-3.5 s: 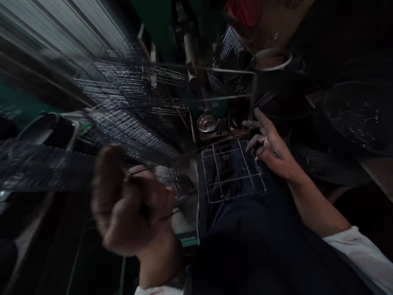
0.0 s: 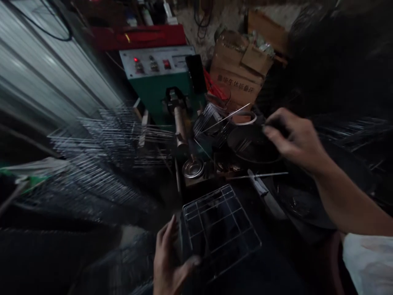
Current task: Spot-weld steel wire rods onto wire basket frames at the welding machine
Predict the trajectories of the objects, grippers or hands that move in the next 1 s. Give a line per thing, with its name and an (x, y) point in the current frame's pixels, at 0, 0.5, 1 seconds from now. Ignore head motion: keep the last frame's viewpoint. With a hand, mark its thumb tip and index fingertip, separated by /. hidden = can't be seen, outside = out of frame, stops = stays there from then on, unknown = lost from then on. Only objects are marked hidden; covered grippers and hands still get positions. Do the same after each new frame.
rectangular wire ring: (241, 143) (223, 234) (224, 234)
left hand: (195, 257)/(175, 219) (185, 228)/(182, 218) (192, 236)/(191, 222)
right hand: (261, 132)/(261, 131) (239, 196)/(232, 191) (241, 210)/(235, 196)

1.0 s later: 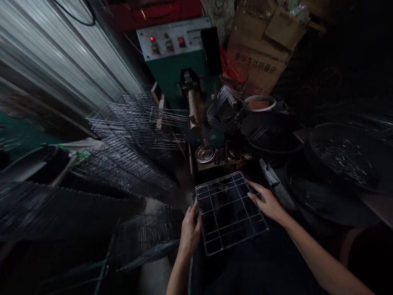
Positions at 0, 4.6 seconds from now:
right hand: (249, 193)/(244, 181) (328, 146)/(325, 149)

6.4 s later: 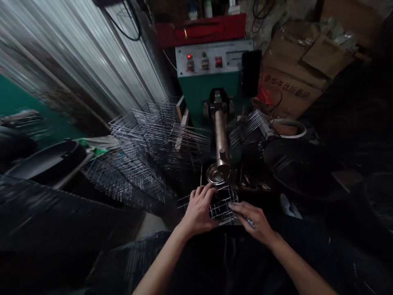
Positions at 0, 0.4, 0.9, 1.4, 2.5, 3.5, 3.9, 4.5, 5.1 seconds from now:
wire basket frame: (215, 206) (216, 208) (216, 207) (218, 211) (215, 196) (207, 188) (205, 191) (243, 198) (247, 194)
bunch of short steel rods: (247, 220) (246, 216) (243, 214) (245, 213) (240, 189) (258, 193) (255, 208) (245, 218) (250, 220)
left hand: (217, 219)/(218, 193) (217, 217)/(217, 192) (215, 214)/(216, 189) (219, 213)/(217, 188) (217, 193)/(214, 172) (196, 206)/(179, 174) (194, 206)/(184, 183) (233, 214)/(219, 182) (238, 212)/(222, 181)
right hand: (236, 215)/(228, 206) (235, 212)/(228, 202) (233, 209)/(226, 200) (234, 206)/(230, 199) (231, 187)/(232, 186) (250, 197)/(252, 195) (252, 215)/(246, 212) (235, 213)/(227, 207) (240, 209)/(230, 205)

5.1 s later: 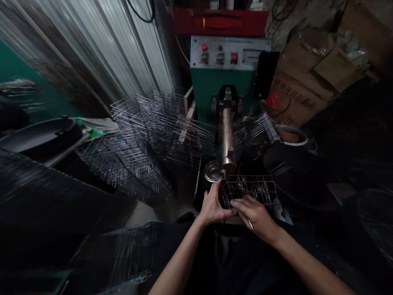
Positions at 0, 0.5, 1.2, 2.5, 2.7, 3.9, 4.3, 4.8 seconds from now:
wire basket frame: (247, 195) (246, 194) (240, 185) (232, 185) (236, 185) (247, 203) (246, 199) (245, 197)
bunch of short steel rods: (247, 220) (246, 215) (238, 201) (260, 195) (265, 201) (246, 221) (244, 221) (242, 214)
left hand: (234, 212)/(222, 179) (234, 209)/(222, 177) (230, 197)/(218, 169) (217, 207)/(202, 181) (220, 203)/(212, 183) (232, 219)/(224, 184) (232, 213)/(222, 180) (231, 208)/(222, 178)
right hand: (239, 209)/(229, 204) (236, 204)/(227, 201) (232, 192)/(227, 190) (251, 195)/(250, 189) (257, 203)/(258, 207) (239, 217)/(229, 209) (236, 212)/(227, 206) (235, 206)/(226, 202)

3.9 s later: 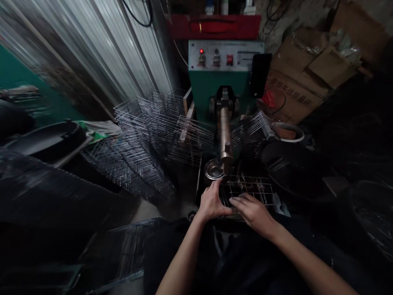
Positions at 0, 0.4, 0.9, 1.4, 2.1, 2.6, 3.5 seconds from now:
wire basket frame: (244, 195) (243, 191) (243, 189) (237, 181) (233, 176) (227, 182) (230, 202)
bunch of short steel rods: (243, 211) (241, 210) (240, 204) (236, 190) (238, 179) (253, 185) (240, 225)
left hand: (231, 210)/(223, 179) (230, 205)/(221, 175) (230, 200)/(221, 173) (228, 188)/(220, 167) (226, 181)/(218, 160) (212, 200)/(200, 178) unknown
right hand: (237, 207)/(228, 201) (234, 203)/(226, 198) (233, 198)/(224, 194) (230, 185)/(227, 184) (232, 175)/(231, 177) (247, 183)/(245, 182) (226, 222)/(220, 219)

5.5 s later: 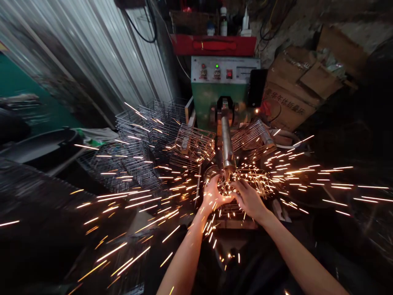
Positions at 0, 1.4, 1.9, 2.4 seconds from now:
wire basket frame: (238, 188) (233, 182) (233, 181) (236, 184)
bunch of short steel rods: (239, 197) (240, 187) (240, 183) (255, 194)
left hand: (230, 196)/(221, 175) (229, 189)/(217, 169) (228, 187)/(217, 169) (227, 194)/(216, 166)
right hand: (234, 192)/(230, 187) (234, 180)/(236, 175) (233, 179)/(235, 172) (248, 193)/(249, 184)

